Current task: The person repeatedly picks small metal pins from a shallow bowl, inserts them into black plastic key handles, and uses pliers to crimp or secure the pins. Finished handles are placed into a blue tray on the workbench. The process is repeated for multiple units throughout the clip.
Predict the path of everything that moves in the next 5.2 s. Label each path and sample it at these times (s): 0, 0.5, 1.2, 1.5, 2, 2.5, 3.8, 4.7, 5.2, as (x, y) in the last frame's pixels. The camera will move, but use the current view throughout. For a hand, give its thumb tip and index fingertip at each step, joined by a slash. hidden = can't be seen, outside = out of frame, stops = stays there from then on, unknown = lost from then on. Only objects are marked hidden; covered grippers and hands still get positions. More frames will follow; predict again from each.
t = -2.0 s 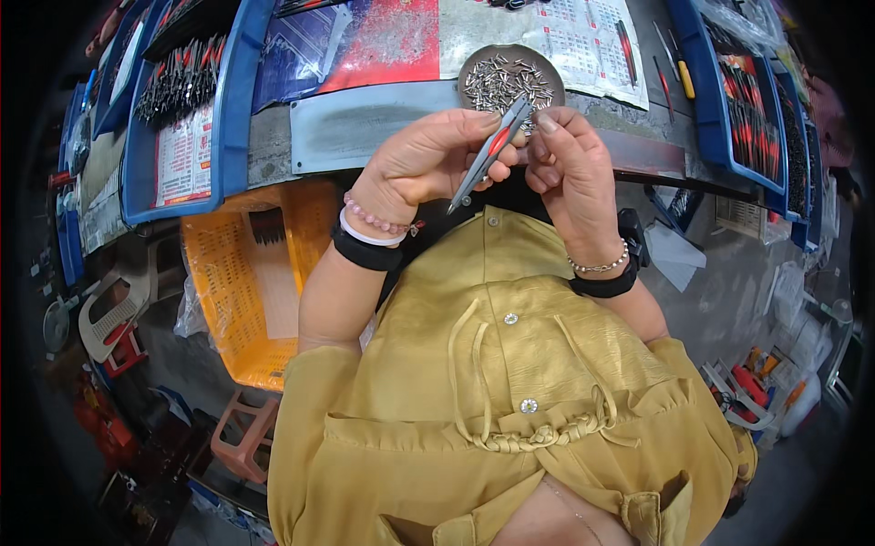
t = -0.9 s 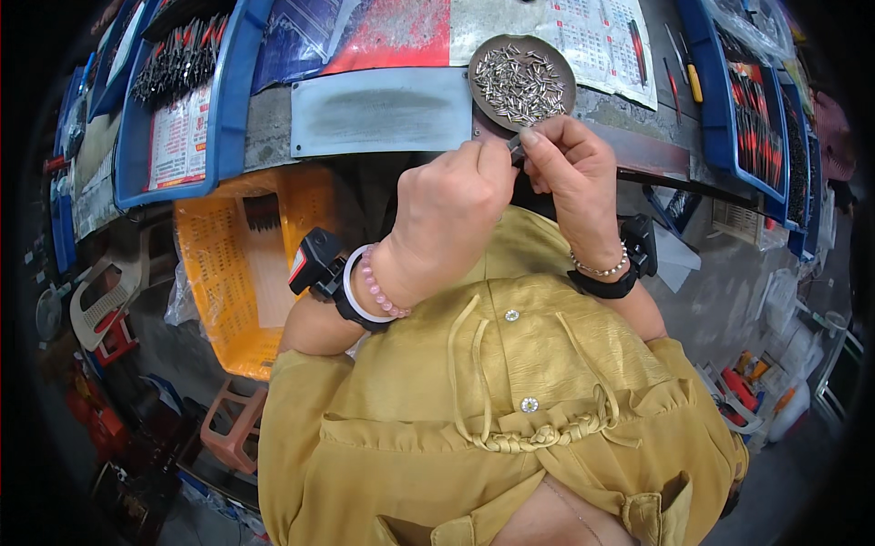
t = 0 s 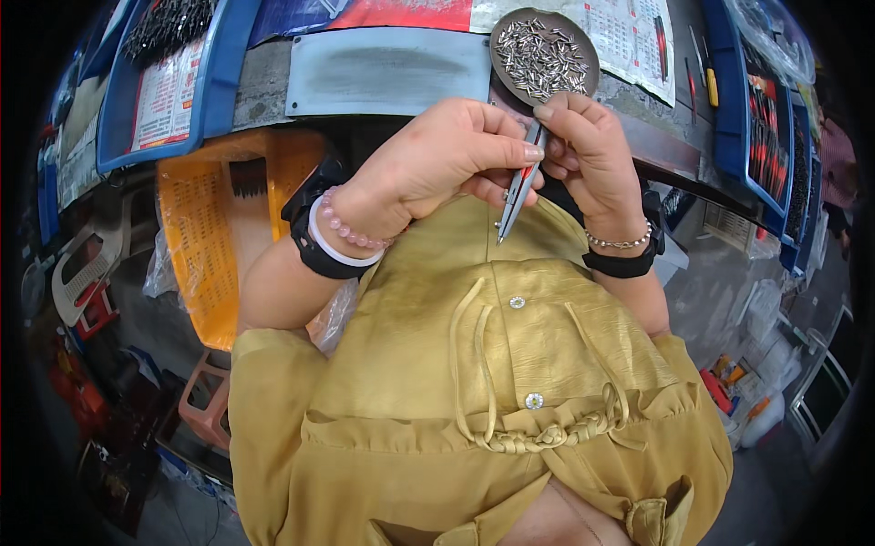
grey and red compass leg with thumbscrew: (517, 184) (522, 171) (528, 172) (529, 169) (531, 166) (545, 153) (518, 108) outside outside
grey and red pointed compass leg: (526, 183) (530, 171) (538, 172) (537, 170) (542, 167) (556, 154) (589, 124) (623, 139) (599, 147)
left hand: (538, 142)/(532, 155) (542, 137)/(539, 149) (542, 133)/(540, 145) (542, 134)/(544, 146) (545, 133)/(548, 146) (559, 113)/(558, 131) (536, 75)/(535, 86) outside outside
right hand: (545, 106)/(552, 125) (543, 98)/(547, 117) (537, 96)/(544, 113) (536, 97)/(543, 114) (540, 95)/(547, 113) (553, 80)/(564, 98) (600, 60)/(598, 80) (632, 76)/(628, 97) (605, 83)/(602, 102)

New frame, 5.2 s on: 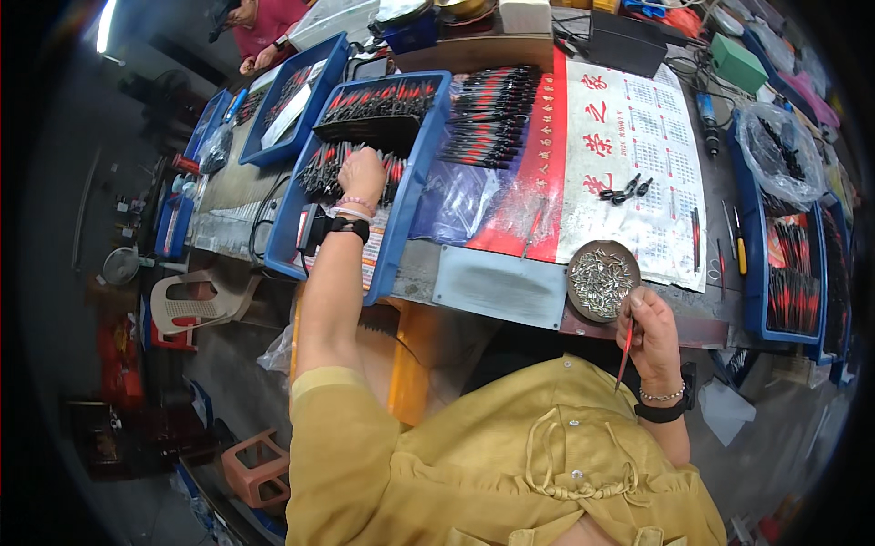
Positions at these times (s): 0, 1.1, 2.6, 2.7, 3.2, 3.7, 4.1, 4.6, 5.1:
grey and red pointed compass leg: (628, 344) (613, 336) (601, 366) (602, 367) (603, 373) (606, 366) (608, 364) (606, 333) hidden
grey and red compass leg with thumbscrew: hidden (601, 342) (596, 365) (597, 366) (598, 372) (601, 366) (603, 363) (600, 329) hidden
left hand: (373, 162)/(370, 164) (599, 351)/(607, 339) (609, 338)/(607, 346) (609, 339)/(608, 347) (608, 345)/(609, 352) (609, 339)/(617, 346) (610, 337)/(614, 343) (606, 294)/(624, 320) (613, 174)/(600, 185)
right hand: (635, 298)/(632, 312) (615, 336)/(619, 334) (614, 317)/(617, 330) (614, 317)/(616, 330) (606, 321)/(607, 328) (606, 315)/(607, 322) (613, 311)/(616, 322) (633, 290)/(628, 298) (650, 282)/(644, 282)

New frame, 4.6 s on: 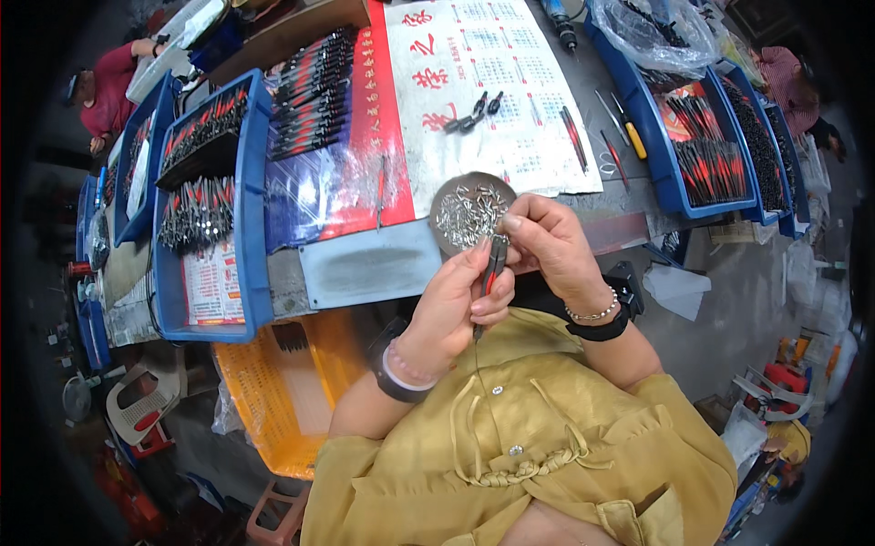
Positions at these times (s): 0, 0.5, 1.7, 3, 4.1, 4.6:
grey and red pointed compass leg: (494, 277) hidden hidden (496, 301) (504, 321) (505, 322)
grey and red compass leg with thumbscrew: (485, 276) hidden hidden (491, 298) (501, 320) (501, 320)
black plastic compass handle cap: hidden hidden hidden (559, 258) (517, 288) (514, 284)
bunch of black plastic handle caps: (474, 115) (474, 115) (510, 150) (502, 162) stops
left hand: (477, 235)/(510, 255) (453, 103)/(443, 120) (520, 137)/(524, 142) (490, 270)/(516, 291) (501, 286)/(526, 301) (496, 280)/(523, 296)
right hand: (508, 219)/(506, 230) (530, 202)/(523, 204) (531, 204)/(527, 205) (545, 269)/(543, 254) (527, 255)/(516, 277) (517, 253)/(505, 273)

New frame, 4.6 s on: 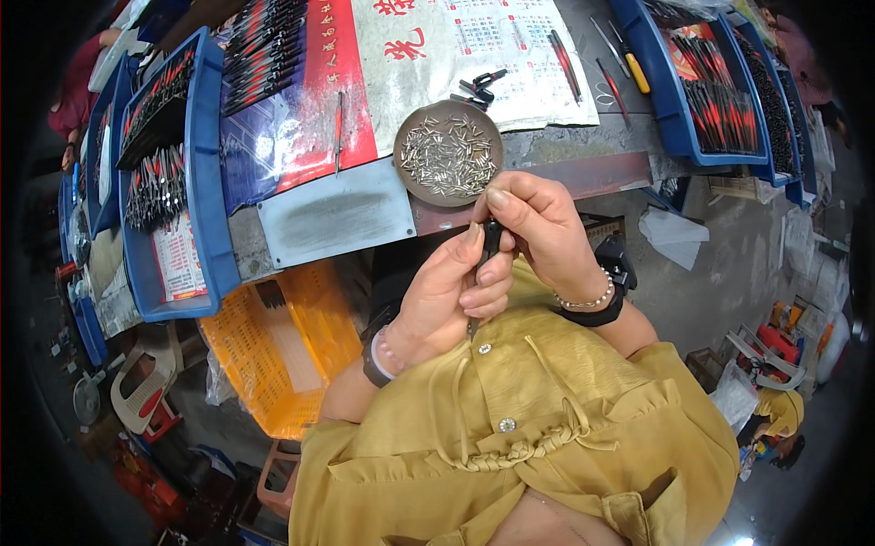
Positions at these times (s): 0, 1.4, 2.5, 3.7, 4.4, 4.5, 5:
grey and red pointed compass leg: (481, 277) (420, 268) (446, 266) (438, 277) (428, 277) (424, 279) (429, 272)
grey and red compass leg with thumbscrew: (477, 276) (417, 269) (443, 266) (436, 278) (425, 277) (421, 279) (426, 273)
black plastic compass handle cap: (492, 232) (419, 218) (447, 216) (437, 222) (427, 223) (422, 224) (424, 217)
small metal pin: hidden (450, 146) (446, 224) hidden hidden hidden hidden
left hand: (470, 227)/(503, 246) (401, 219)/(432, 229) (427, 227)/(447, 207) (415, 221)/(449, 226) (405, 222)/(438, 231) (404, 225)/(436, 231) (404, 220)/(441, 224)
right hand: (495, 195)/(481, 218) (457, 155)/(465, 150) (456, 238)/(466, 226) (463, 171)/(462, 148) (459, 154)/(464, 149) (457, 150)/(467, 146) (471, 177)/(469, 169)

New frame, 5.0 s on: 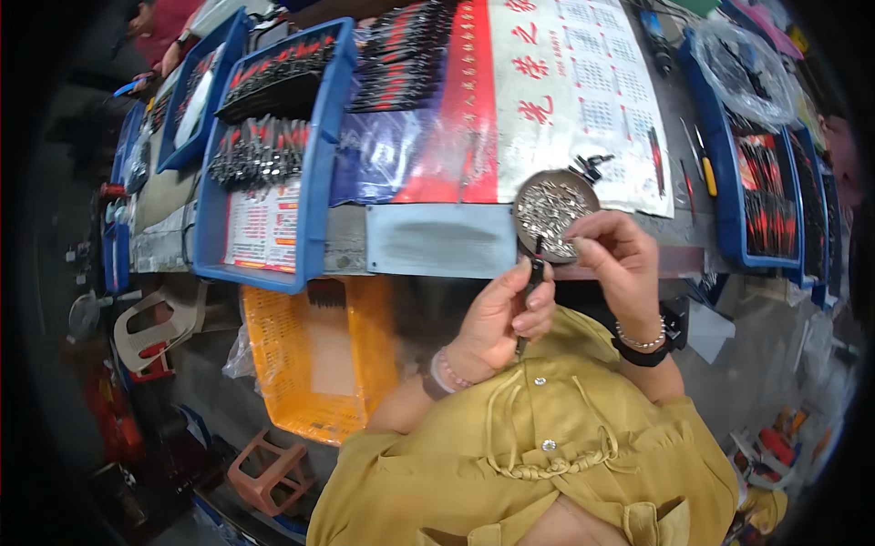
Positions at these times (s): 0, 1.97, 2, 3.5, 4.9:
grey and red pointed compass leg: (528, 311) (542, 329) (544, 330) (550, 307) (549, 305)
grey and red compass leg with thumbscrew: (525, 311) (539, 328) (540, 328) (547, 307) (546, 306)
black plastic compass handle cap: (536, 265) (564, 289) (563, 289) hidden hidden
small metal pin: (569, 240) (561, 281) (561, 282) hidden hidden
left hand: (519, 263)/(548, 274) (550, 288)/(570, 306) (546, 287)/(567, 304) (555, 295)/(568, 308) (553, 286)/(567, 306)
right hand: (582, 242)/(582, 235) (580, 265)/(565, 272) (581, 266)/(566, 274) (567, 272)/(560, 288) (566, 265)/(559, 283)

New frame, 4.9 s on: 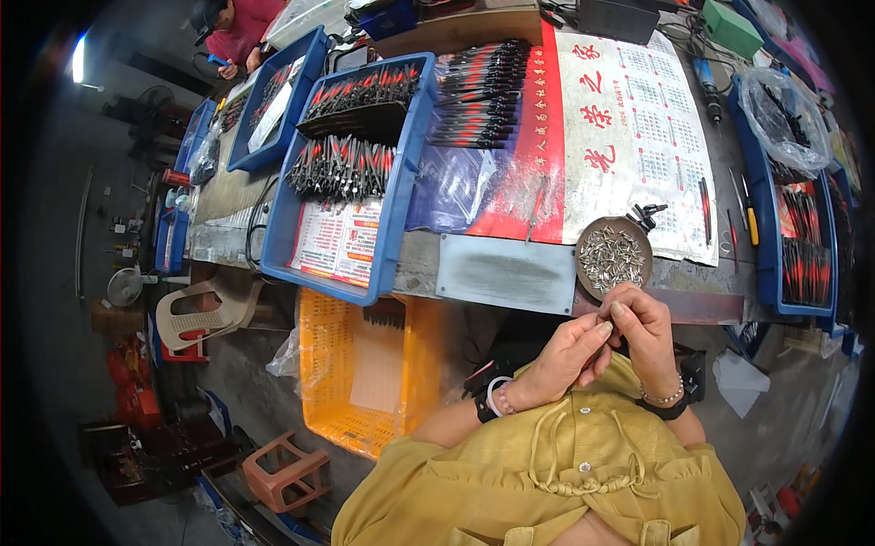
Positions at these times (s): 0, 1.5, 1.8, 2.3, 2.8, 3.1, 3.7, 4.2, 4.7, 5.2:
grey and red pointed compass leg: (599, 341) (600, 342) (601, 338) (609, 351) (606, 335) (606, 333) (602, 332) (599, 328) (599, 326) (595, 316)
grey and red compass leg with thumbscrew: (596, 341) (593, 340) (595, 337) (604, 350) (600, 334) (600, 333) (596, 332) (593, 328) (592, 326) (590, 315)
black plastic compass handle cap: hidden (615, 294) (615, 289) (619, 293) (606, 276) (606, 280) (604, 275) (601, 274) (601, 270) (600, 264)
left hand: (604, 323)/(614, 343) (601, 291)/(631, 304) (600, 289)/(627, 300) (612, 310)/(635, 305) (610, 295)/(621, 284) (608, 299)/(618, 290) (604, 294)/(617, 281) (601, 291)/(616, 283) (602, 291)/(615, 281) (600, 282)/(612, 272)
right hand: (618, 305)/(609, 321) (623, 269)/(612, 278) (621, 264)/(610, 274) (637, 266)/(614, 272) (602, 355)/(598, 364) (604, 350)/(597, 363) (599, 349)/(591, 358) (597, 340)/(590, 355) (592, 343)/(588, 360) (589, 333)/(592, 352)

